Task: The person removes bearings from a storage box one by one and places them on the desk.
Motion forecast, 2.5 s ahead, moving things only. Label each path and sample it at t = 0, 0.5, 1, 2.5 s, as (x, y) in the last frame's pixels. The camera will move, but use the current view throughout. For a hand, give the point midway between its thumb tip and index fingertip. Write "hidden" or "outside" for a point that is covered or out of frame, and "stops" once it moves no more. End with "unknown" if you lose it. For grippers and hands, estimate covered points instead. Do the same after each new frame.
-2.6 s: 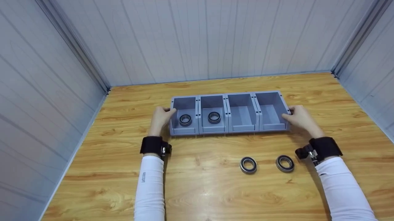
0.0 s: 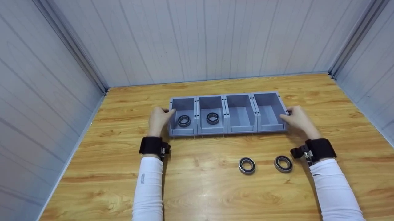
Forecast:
left hand: (172, 112) (172, 110) (172, 111) (186, 110)

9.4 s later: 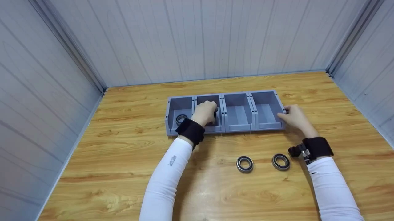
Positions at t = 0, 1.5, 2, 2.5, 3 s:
left hand: (211, 116) (213, 111) (212, 109) stops

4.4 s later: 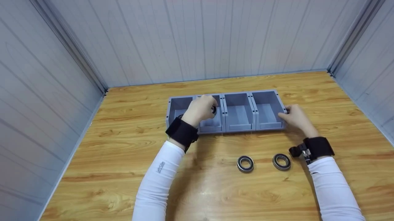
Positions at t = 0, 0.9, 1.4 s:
black and silver ball bearing: (212, 110) (213, 115) (214, 118)
left hand: (213, 109) (214, 117) (214, 121)

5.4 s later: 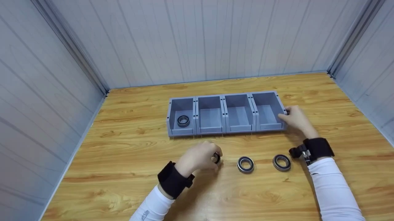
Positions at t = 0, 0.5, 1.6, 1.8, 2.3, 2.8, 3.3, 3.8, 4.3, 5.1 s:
left hand: (216, 163) (216, 165) (215, 167) (215, 167) (215, 166) (215, 167) (215, 167) (215, 168) (214, 164) (207, 157)

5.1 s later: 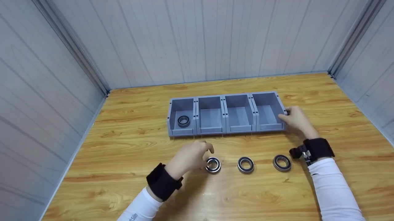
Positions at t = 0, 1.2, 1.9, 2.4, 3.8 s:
left hand: (207, 158) (193, 139) (188, 127) (185, 121) (187, 118)

